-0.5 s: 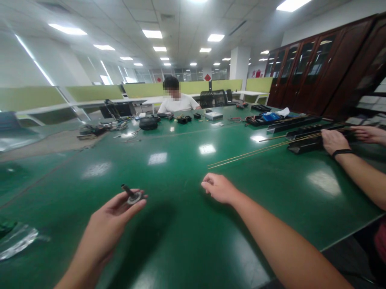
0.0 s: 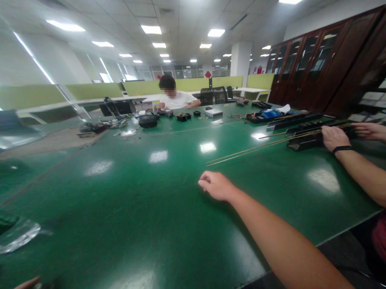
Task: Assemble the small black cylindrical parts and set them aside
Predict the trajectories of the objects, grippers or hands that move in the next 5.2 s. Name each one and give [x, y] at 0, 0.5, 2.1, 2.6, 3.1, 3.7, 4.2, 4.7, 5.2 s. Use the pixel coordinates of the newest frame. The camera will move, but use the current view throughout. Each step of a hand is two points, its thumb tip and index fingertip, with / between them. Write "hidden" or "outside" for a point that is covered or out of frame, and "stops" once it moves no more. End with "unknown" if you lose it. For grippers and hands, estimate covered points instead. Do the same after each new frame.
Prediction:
black cylindrical part with shaft: [100, 224] outside hidden hidden hidden hidden hidden hidden hidden
black cylindrical part with shaft: hidden hidden hidden hidden [123, 205] [181, 188] [182, 188] [183, 185] [181, 185]
right hand: [200, 182]/[200, 184] [196, 190]/[196, 187] [196, 197]/[195, 192] [196, 198]/[195, 192] [196, 196]/[196, 192] [196, 198]/[195, 191] [194, 202]/[193, 193] [193, 203]/[192, 193] [193, 202]/[190, 190]

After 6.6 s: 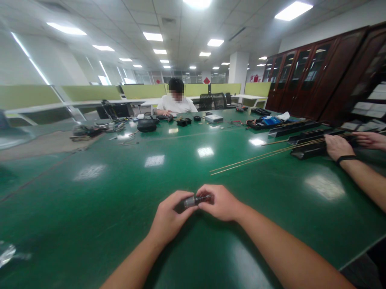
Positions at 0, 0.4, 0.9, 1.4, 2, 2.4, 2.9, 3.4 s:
right hand: [201, 206]/[196, 199] [201, 205]/[197, 201] [200, 204]/[197, 201] [200, 204]/[197, 201] [200, 203]/[198, 200] [200, 201]/[199, 199] [202, 199]/[201, 197] [203, 198]/[203, 197]

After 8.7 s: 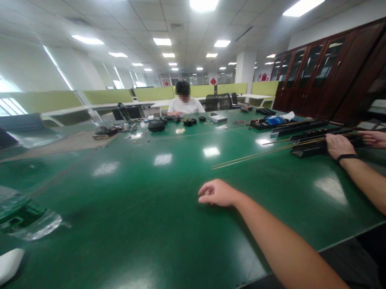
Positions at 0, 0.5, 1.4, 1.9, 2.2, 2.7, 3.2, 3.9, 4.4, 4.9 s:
black cylindrical part with shaft: hidden [124, 199] [191, 189] [193, 190] [192, 188] [190, 180] [192, 186] [192, 188] stops
right hand: [199, 202]/[199, 197] [200, 201]/[200, 196] [204, 196]/[202, 186] [202, 197]/[200, 188] [203, 196]/[201, 188] [202, 198]/[200, 189] [202, 198]/[200, 191] [204, 194]/[201, 184] [203, 191]/[199, 187] [202, 191]/[200, 189]

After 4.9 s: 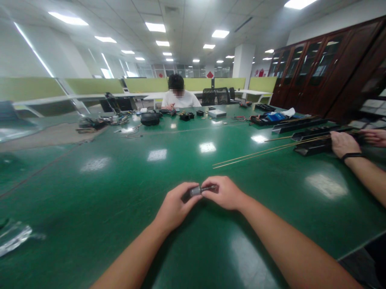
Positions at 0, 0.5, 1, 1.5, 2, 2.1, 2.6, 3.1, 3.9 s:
black cylindrical part with shaft: [195, 191] [194, 190] [194, 189] [193, 189] [193, 188] [192, 188] [191, 187] stops
left hand: [200, 196]/[199, 187] [198, 194]/[198, 185] [198, 193]/[198, 185] [197, 193]/[196, 185] [196, 192]/[196, 184] [196, 192]/[196, 184] [196, 191]/[195, 184] stops

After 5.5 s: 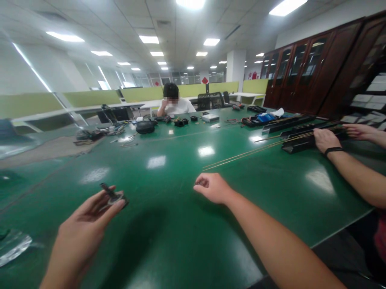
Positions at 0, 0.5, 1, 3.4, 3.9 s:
black cylindrical part with shaft: hidden hidden hidden [114, 220] [184, 194]
right hand: [195, 188]/[196, 186] [195, 189]/[196, 187] [195, 183]/[200, 191] [191, 201]/[203, 205] [192, 202]/[198, 198]

